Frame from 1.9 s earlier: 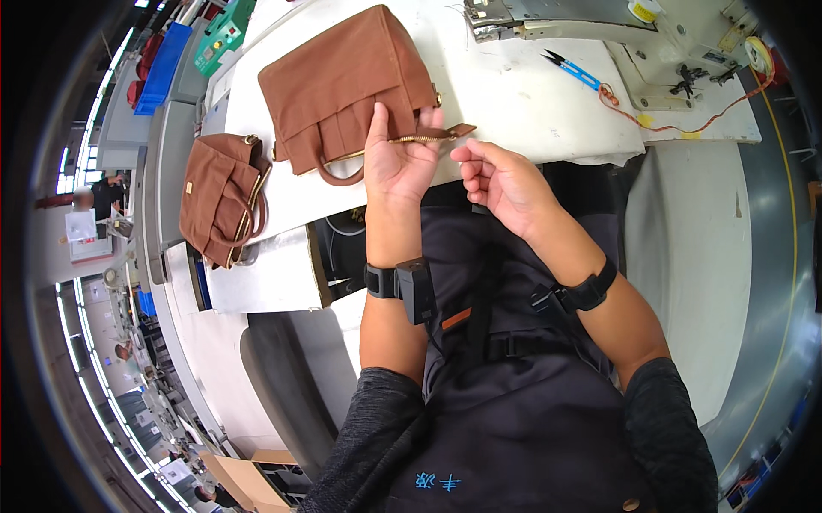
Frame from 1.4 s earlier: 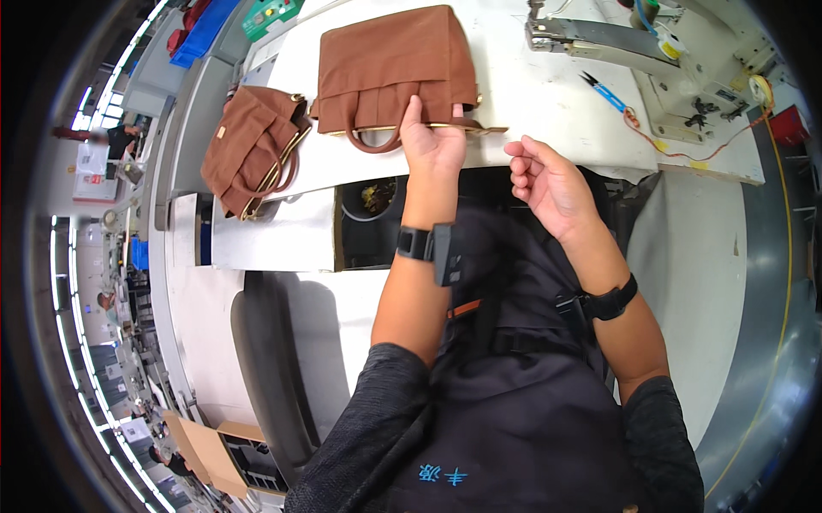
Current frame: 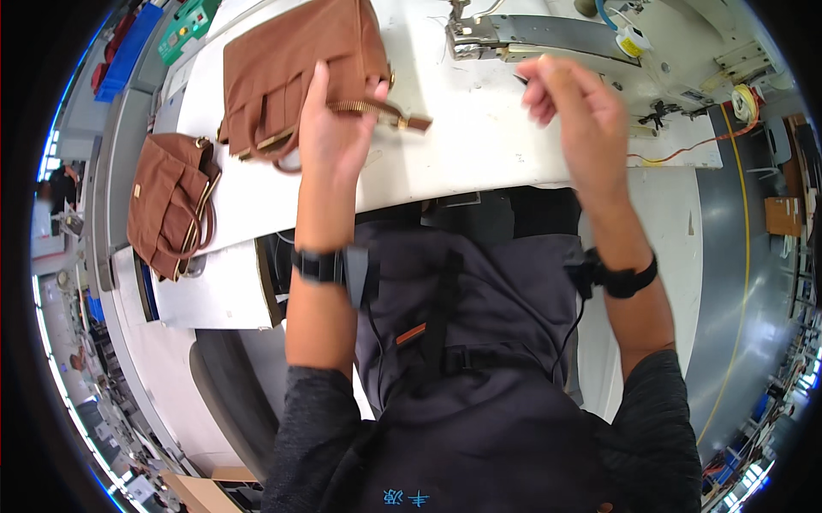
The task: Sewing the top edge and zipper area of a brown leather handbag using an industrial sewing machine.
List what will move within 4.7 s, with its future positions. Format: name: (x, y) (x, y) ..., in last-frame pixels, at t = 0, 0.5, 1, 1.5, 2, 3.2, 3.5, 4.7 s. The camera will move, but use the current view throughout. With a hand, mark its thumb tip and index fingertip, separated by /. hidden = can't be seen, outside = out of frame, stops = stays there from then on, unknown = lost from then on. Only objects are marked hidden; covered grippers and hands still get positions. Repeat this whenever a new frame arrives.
brown leather handbag: (293, 74) (320, 24) (333, 42) (328, 22) (322, 33) (336, 41) (340, 35) (363, 40)
left hand: (318, 70)/(342, 60) outside outside outside outside (378, 16)/(409, 6) (390, 30)/(412, 20) (429, 17)/(453, 18)
right hand: (546, 69)/(521, 75) (494, 16)/(490, 12) outside (474, 8)/(471, 12) (460, 8)/(467, 8) (477, 23)/(488, 27) (488, 37)/(503, 39) (483, 13)/(494, 5)

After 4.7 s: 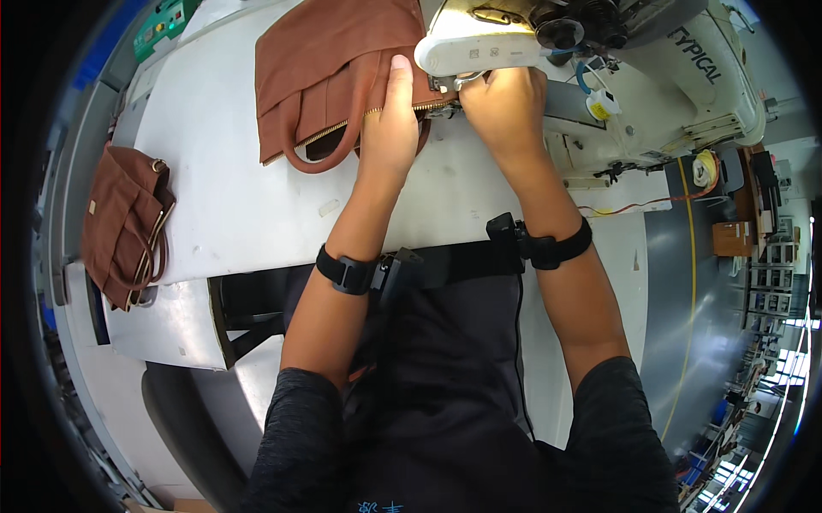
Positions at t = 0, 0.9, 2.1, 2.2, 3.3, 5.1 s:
brown leather handbag: (334, 80) (333, 72) (340, 36) (339, 36) (335, 77) (354, 78)
left hand: (405, 63)/(428, 65) (417, 75)/(423, 54) (381, 90)/(369, 94) (379, 92)/(368, 96) (397, 108)/(429, 92) (402, 111)/(416, 91)

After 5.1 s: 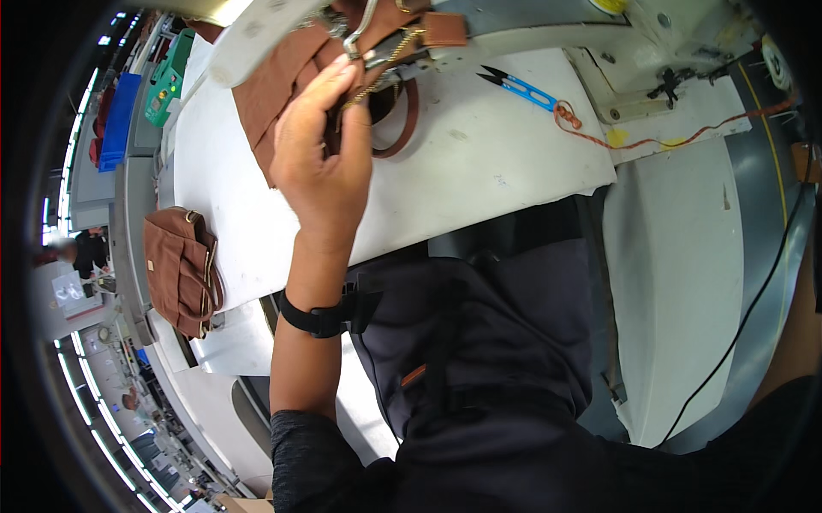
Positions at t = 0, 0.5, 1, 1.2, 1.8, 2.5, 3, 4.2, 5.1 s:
brown leather handbag: (276, 92) (279, 86) (265, 93) (259, 86) (258, 96) (258, 101) (258, 86) (254, 76) (249, 77)
left hand: (352, 96)/(350, 70) (339, 101)/(336, 77) (339, 104)/(356, 71) (343, 104)/(362, 69) (347, 104)/(367, 70) (342, 108)/(352, 67) (343, 113)/(359, 72) (351, 107)/(362, 80) (346, 101)/(360, 72)

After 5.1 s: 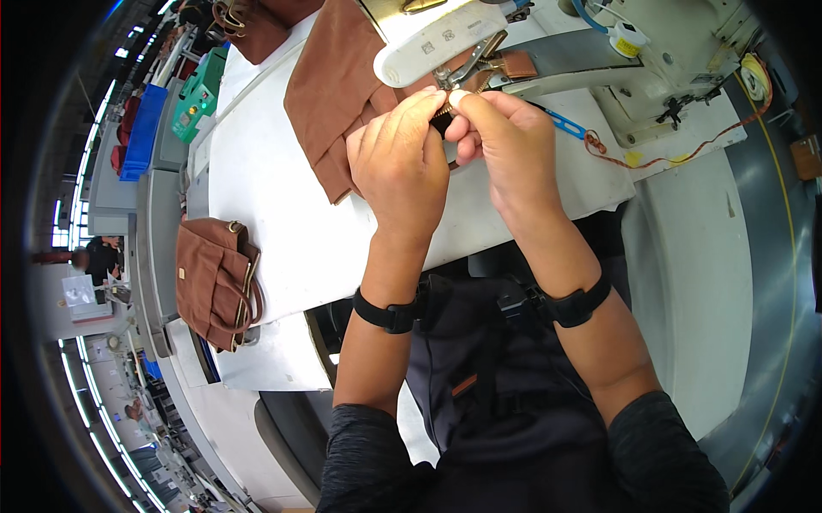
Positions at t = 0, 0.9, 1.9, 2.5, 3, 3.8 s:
brown leather handbag: (337, 90) (333, 91) (349, 94) (353, 90) (342, 97) (333, 89)
left hand: (422, 123)/(439, 99) (429, 110)/(438, 102) (444, 111)/(447, 101) (448, 107)/(451, 101) (435, 109)/(442, 101) (430, 111)/(438, 101)
right hand: (460, 96)/(451, 112) (472, 83)/(458, 115) (501, 80)/(498, 63) (511, 68)/(518, 49) (469, 61)/(462, 69) (461, 69)/(465, 80)

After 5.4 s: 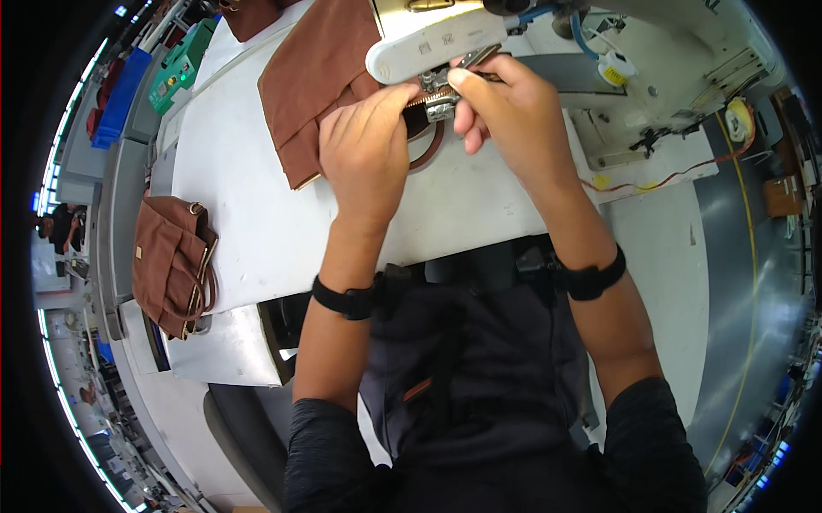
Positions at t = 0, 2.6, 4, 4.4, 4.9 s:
brown leather handbag: (319, 83) (313, 88) (306, 79) (337, 132) (355, 227)
left hand: (392, 108)/(404, 87) (407, 105)/(417, 93) (421, 68)/(428, 43) (402, 76)/(394, 69) (405, 110)/(397, 86)
right hand: (463, 77)/(459, 81) (780, 90)/(765, 84) (514, 103)/(500, 90) (470, 67)/(457, 77) (457, 76)/(448, 78)

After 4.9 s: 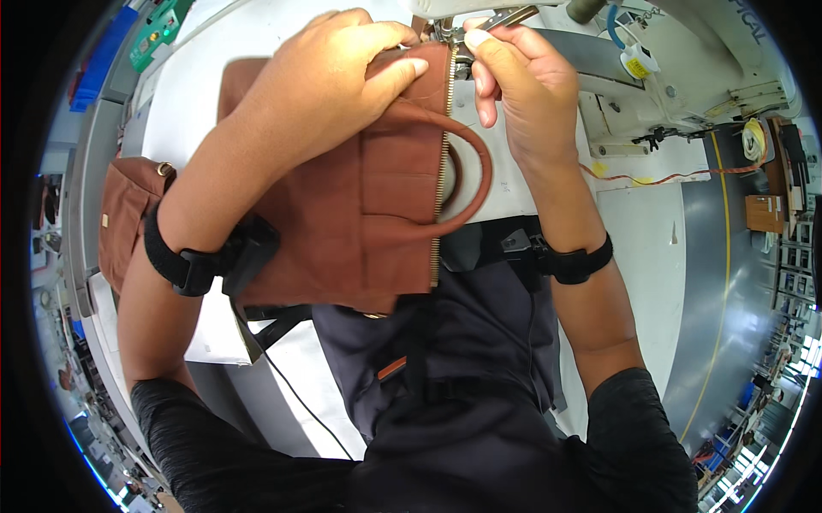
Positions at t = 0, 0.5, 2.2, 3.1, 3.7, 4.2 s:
brown leather handbag: (340, 192) (374, 206) (356, 201) (374, 210) (376, 204) (375, 201)
left hand: (413, 65)/(405, 40) (429, 78)/(414, 57) (401, 59)/(400, 57) (408, 58)/(410, 59) (415, 51)/(411, 45) (413, 43)/(413, 26)
right hand: (478, 36)/(466, 37) (515, 74)/(499, 58) (460, 90)/(421, 86) (443, 102)/(431, 119) (449, 124)/(440, 126) (441, 115)/(429, 104)

